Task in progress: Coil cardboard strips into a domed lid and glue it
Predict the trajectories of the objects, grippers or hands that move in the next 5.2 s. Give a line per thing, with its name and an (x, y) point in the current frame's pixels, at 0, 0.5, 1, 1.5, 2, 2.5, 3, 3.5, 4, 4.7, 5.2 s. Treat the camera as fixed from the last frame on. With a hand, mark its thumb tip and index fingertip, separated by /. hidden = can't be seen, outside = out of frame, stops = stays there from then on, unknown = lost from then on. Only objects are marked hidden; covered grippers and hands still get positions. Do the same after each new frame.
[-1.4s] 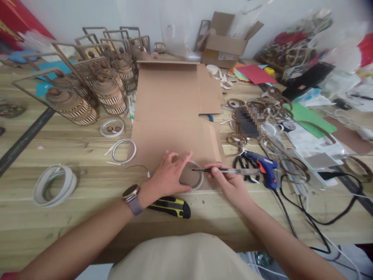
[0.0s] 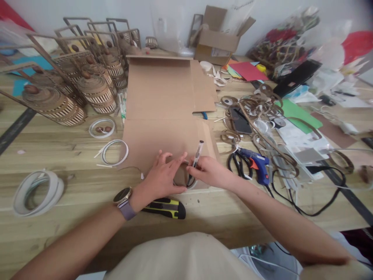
marker pen: (196, 159) (191, 153) (209, 168) (204, 173) (222, 187) (205, 169) (200, 163) (200, 173) (214, 189) (200, 178) (227, 167)
left hand: (184, 188)/(186, 154) (184, 189)/(186, 155) (184, 189)/(186, 152) (185, 189)/(187, 152) (184, 190)/(187, 152) (184, 189)/(186, 153) (184, 189)/(186, 152) (185, 189)/(187, 153) (184, 189)/(187, 153) (184, 189)/(187, 153) (184, 192)/(185, 171)
right hand: (188, 168)/(194, 175) (187, 162)/(187, 164) (197, 170)/(195, 171) (187, 173)/(185, 174) (202, 177)/(202, 184) (194, 173)/(194, 178) (192, 165)/(192, 168) (186, 176)/(185, 180) (199, 176)/(199, 181) (185, 175)/(183, 178) (218, 158)/(211, 153)

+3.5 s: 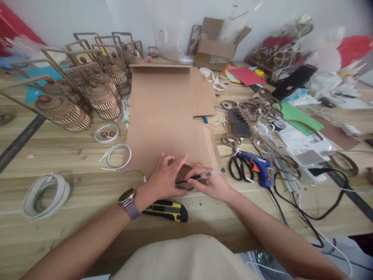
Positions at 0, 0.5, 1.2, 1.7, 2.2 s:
marker pen: (202, 176) (216, 192) (202, 181) (228, 170) (236, 158)
white cardboard strip ring: (186, 177) (187, 178) (186, 178) (187, 178) (176, 164)
left hand: (187, 192)/(189, 156) (186, 192)/(188, 156) (186, 193)/(188, 156) (187, 195)/(187, 174) (169, 176)/(165, 179)
right hand: (188, 179)/(187, 183) (201, 179)/(201, 184) (187, 178)/(185, 181) (219, 161)/(212, 156) (223, 154)/(227, 147)

